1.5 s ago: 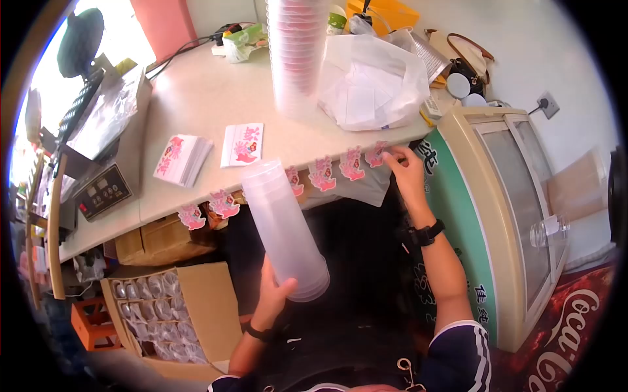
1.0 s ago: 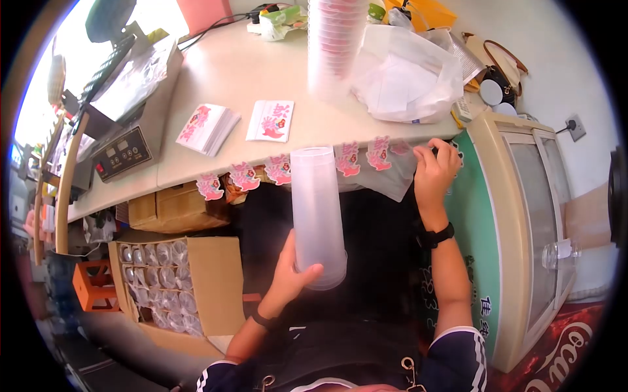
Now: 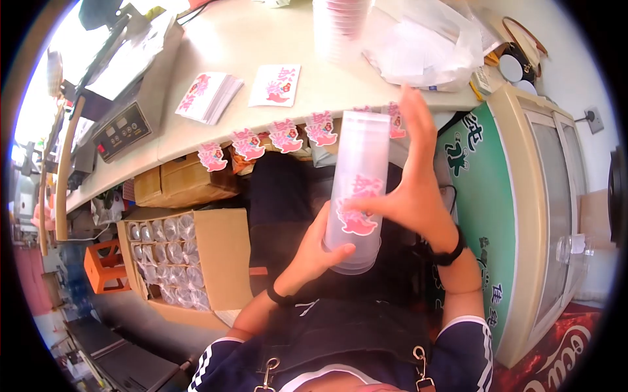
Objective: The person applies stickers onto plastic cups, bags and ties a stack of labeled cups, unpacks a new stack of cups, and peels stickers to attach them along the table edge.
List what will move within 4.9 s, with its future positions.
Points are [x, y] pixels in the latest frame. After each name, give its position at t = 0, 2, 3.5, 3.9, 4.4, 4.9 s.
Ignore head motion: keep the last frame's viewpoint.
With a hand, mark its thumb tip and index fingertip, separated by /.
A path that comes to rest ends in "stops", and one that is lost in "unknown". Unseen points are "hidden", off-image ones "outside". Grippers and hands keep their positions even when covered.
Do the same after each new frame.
translucent plastic cup: [359, 189] outside hidden hidden hidden hidden
translucent plastic cup: hidden [302, 185] [324, 178] [345, 182] [361, 194] [344, 183]
pink cartoon sticker: [360, 205] outside hidden hidden hidden hidden
pink cartoon sticker: [395, 121] [395, 121] [389, 160] [344, 195] [364, 203] [344, 190]
left hand: [355, 245]/[346, 199] [317, 255]/[296, 190] [338, 227]/[319, 186] [356, 239]/[340, 193] [367, 248]/[351, 200] [361, 243]/[340, 194]

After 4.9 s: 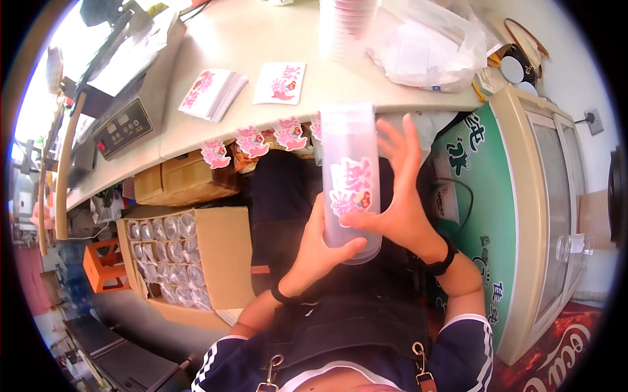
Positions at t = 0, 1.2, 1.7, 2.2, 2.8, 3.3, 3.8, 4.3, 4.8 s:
translucent plastic cup: hidden [257, 172] [266, 181] [300, 179] [309, 175] [304, 179] [335, 176] [353, 185] [367, 176]
pink cartoon sticker: [361, 123] [361, 123] [361, 123] [359, 124] [360, 124] [358, 127] [346, 195] [346, 195] [360, 201]
left hand: [367, 241]/[345, 193] [292, 233]/[261, 175] [301, 235]/[268, 185] [330, 235]/[293, 182] [337, 228]/[302, 177] [331, 228]/[296, 180] [353, 224]/[326, 178] [359, 239]/[340, 189] [366, 245]/[344, 185]

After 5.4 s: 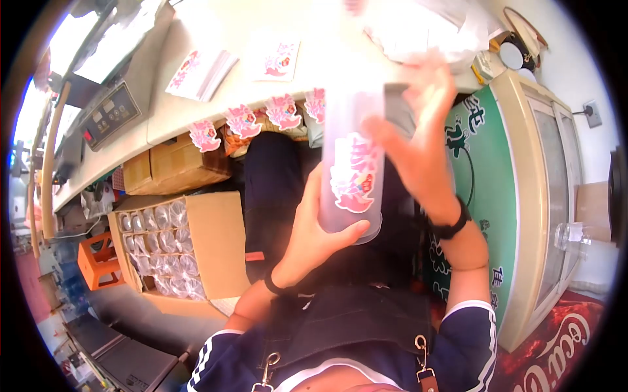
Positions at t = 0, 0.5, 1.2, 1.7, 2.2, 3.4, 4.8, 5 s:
translucent plastic cup: hidden [329, 165] [294, 161] [273, 160] [271, 157] [347, 178] [240, 148] [243, 147]
pink cartoon sticker: [316, 105] [316, 105] [316, 105] [316, 105] [315, 126] [352, 194] [279, 176] [288, 179]
left hand: [369, 227]/[334, 159] [356, 247]/[303, 149] unknown

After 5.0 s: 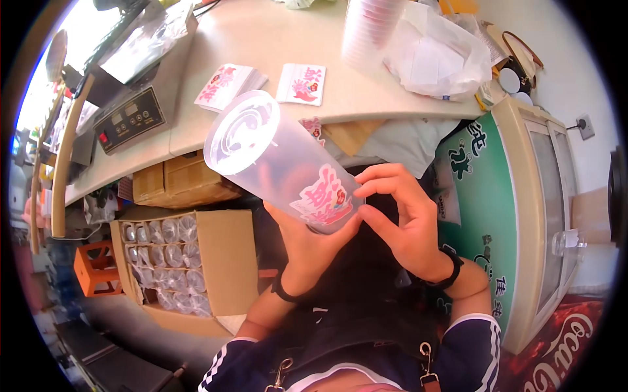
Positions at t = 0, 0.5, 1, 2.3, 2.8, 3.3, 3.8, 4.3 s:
translucent plastic cup: [285, 165] [345, 172] [360, 183] [366, 193] [352, 180] [362, 165] hidden hidden
pink cartoon sticker: [323, 197] [346, 177] [359, 182] [367, 193] [345, 183] [373, 212] hidden hidden
left hand: [358, 212]/[266, 169] [372, 241]/[336, 167] [372, 243]/[355, 182] [370, 257]/[365, 188] [362, 253]/[352, 180] [380, 249]/[317, 150] [357, 222]/[276, 139] [321, 207]/[283, 152]
right hand: [362, 212]/[360, 193] [378, 227]/[381, 212] [385, 221]/[380, 213] [386, 241]/[377, 227] [399, 251]/[381, 224] [375, 260]/[396, 140] unknown

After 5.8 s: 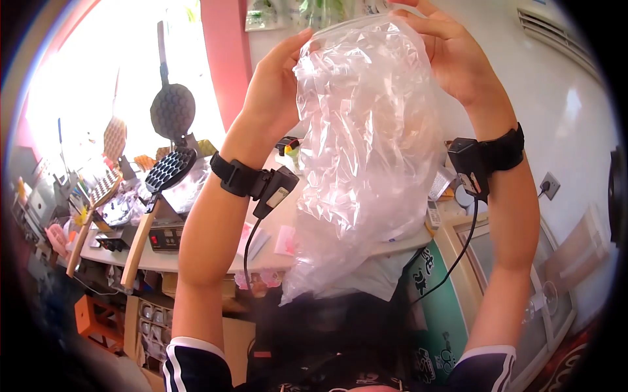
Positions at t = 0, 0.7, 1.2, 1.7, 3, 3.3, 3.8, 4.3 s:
long clear plastic bag: [363, 147] [329, 143] [319, 129] [344, 122] [345, 123] [347, 125] [348, 128] [345, 134]
left hand: [316, 38]/[336, 46] [319, 101]/[324, 102] [312, 139]/[319, 141] [316, 156]/[322, 158] [296, 124]/[297, 128] [308, 132]/[307, 134] [303, 149]/[305, 150] [315, 159]/[305, 153]
right hand: [401, 21]/[386, 6] [346, 91]/[345, 94] [363, 136]/[364, 138] [362, 139]/[348, 141] [367, 122]/[357, 118] [367, 124]/[355, 123] [363, 133]/[351, 133] [365, 141]/[355, 137]

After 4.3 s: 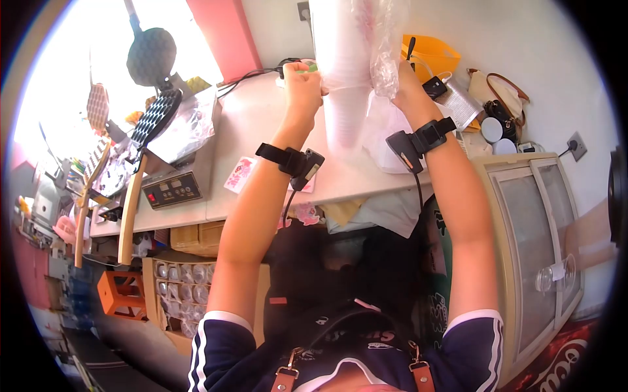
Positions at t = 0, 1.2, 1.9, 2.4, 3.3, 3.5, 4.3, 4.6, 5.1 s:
long clear plastic bag: [357, 47] [344, 75] [337, 90] [342, 87] [338, 84] [340, 87] [338, 98] [340, 101] [340, 104]
left hand: [321, 76]/[308, 70] [321, 114]/[316, 102] [335, 146]/[333, 150] [312, 127]/[321, 129] [309, 95]/[308, 96] [319, 112]/[310, 107] [320, 142]/[310, 137] [321, 146]/[311, 140] [321, 149]/[315, 145]
right hand: [383, 55]/[369, 51] [364, 102]/[364, 87] [358, 138]/[364, 133] [373, 118]/[371, 118] [360, 101]/[363, 94] [362, 118]/[361, 109] [359, 137]/[360, 133] [366, 133]/[367, 131] [363, 142]/[363, 139]

